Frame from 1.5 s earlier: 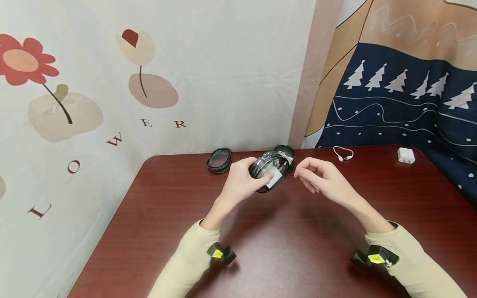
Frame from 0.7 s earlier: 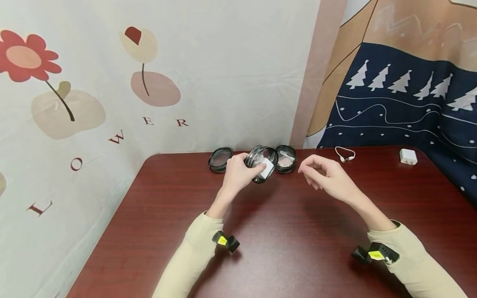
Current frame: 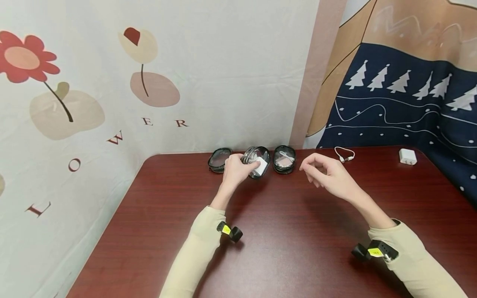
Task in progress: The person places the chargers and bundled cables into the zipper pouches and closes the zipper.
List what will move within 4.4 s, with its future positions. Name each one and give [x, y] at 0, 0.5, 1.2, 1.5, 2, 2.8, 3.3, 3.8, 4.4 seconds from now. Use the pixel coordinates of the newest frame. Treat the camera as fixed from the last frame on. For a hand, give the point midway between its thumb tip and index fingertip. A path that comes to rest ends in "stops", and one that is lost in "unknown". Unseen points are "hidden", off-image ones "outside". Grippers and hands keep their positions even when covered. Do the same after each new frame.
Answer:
left hand: [247, 165] [244, 166] [244, 164] [242, 160] [241, 161] [239, 159] [234, 155] [229, 155] [226, 156]
right hand: [297, 169] [297, 170] [298, 167] [300, 166] [304, 164] [310, 161] [314, 159] [326, 153] [340, 148]

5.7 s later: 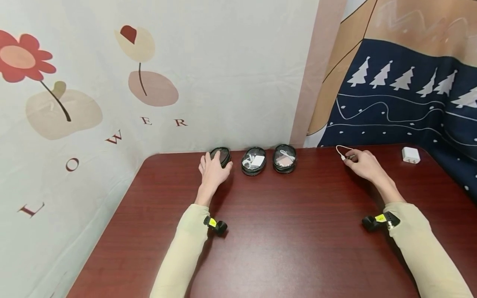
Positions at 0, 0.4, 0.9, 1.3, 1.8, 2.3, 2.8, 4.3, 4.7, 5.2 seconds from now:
clear zipper pouch with black trim: [220, 158] [220, 158] [220, 159] [220, 159] [221, 161] [222, 160] [223, 158] [232, 155] [235, 154] [240, 155]
short white cable: [343, 151] [343, 157] [343, 157] [344, 157] [344, 157] [344, 157] [345, 157] [337, 151] [334, 150] [327, 149]
left hand: [218, 157] [218, 159] [218, 162] [217, 160] [213, 161] [213, 158] [215, 153] [224, 148] [226, 148] [232, 147]
right hand: [340, 158] [343, 162] [344, 165] [346, 164] [347, 164] [347, 165] [347, 166] [339, 159] [336, 158] [331, 158]

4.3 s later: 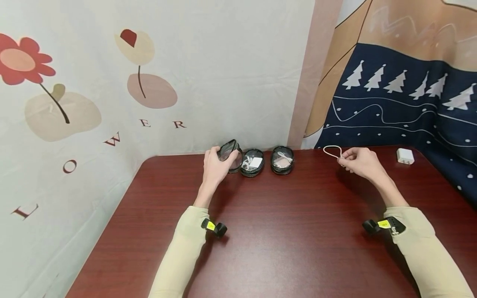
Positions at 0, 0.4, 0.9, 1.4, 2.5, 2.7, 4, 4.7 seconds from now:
clear zipper pouch with black trim: [230, 156] [233, 156] [238, 156] [244, 157] [255, 161] [257, 162] [271, 169] [279, 172]
short white cable: [333, 151] [330, 150] [324, 150] [317, 150] [303, 155] [301, 157] [291, 166] [283, 171]
left hand: [222, 149] [225, 149] [230, 149] [236, 150] [246, 152] [248, 153] [264, 161] [272, 167]
right hand: [335, 160] [333, 159] [327, 159] [320, 160] [308, 166] [305, 167] [292, 175] [288, 180]

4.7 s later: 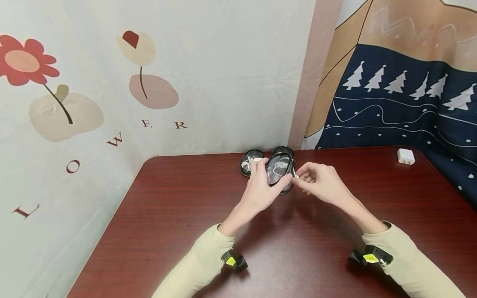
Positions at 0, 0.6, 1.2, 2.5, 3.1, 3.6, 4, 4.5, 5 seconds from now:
short white cable: [284, 171] [285, 176] [285, 177] stops
right hand: [289, 180] [292, 179] [290, 182] [289, 177] [299, 166] [309, 158] [319, 151] [331, 146] [340, 143]

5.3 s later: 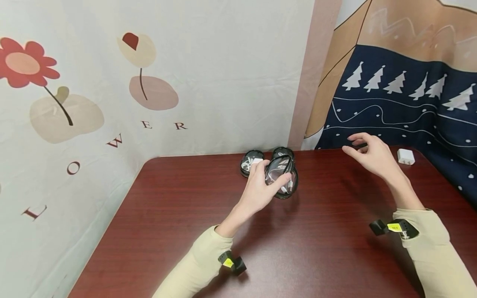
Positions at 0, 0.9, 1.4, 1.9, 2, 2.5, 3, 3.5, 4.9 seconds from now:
right hand: [342, 142] [363, 143] [376, 147] [390, 150] [392, 151] [396, 153] [398, 156] [402, 156] [397, 160]

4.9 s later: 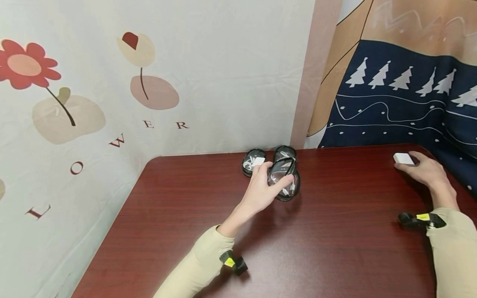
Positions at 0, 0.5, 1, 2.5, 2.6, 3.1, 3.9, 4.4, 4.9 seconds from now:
short white cable: [287, 185] [287, 185] [287, 185] [284, 182] stops
white charger block: [403, 159] [400, 160] [403, 157] [384, 137] [381, 136] [369, 135] [340, 146] [323, 156] [310, 164]
left hand: [276, 170] [276, 171] [276, 171] [272, 167] stops
right hand: [403, 158] [398, 159] [402, 158] [381, 137] [378, 136] [365, 136] [335, 147] [318, 157] [304, 166]

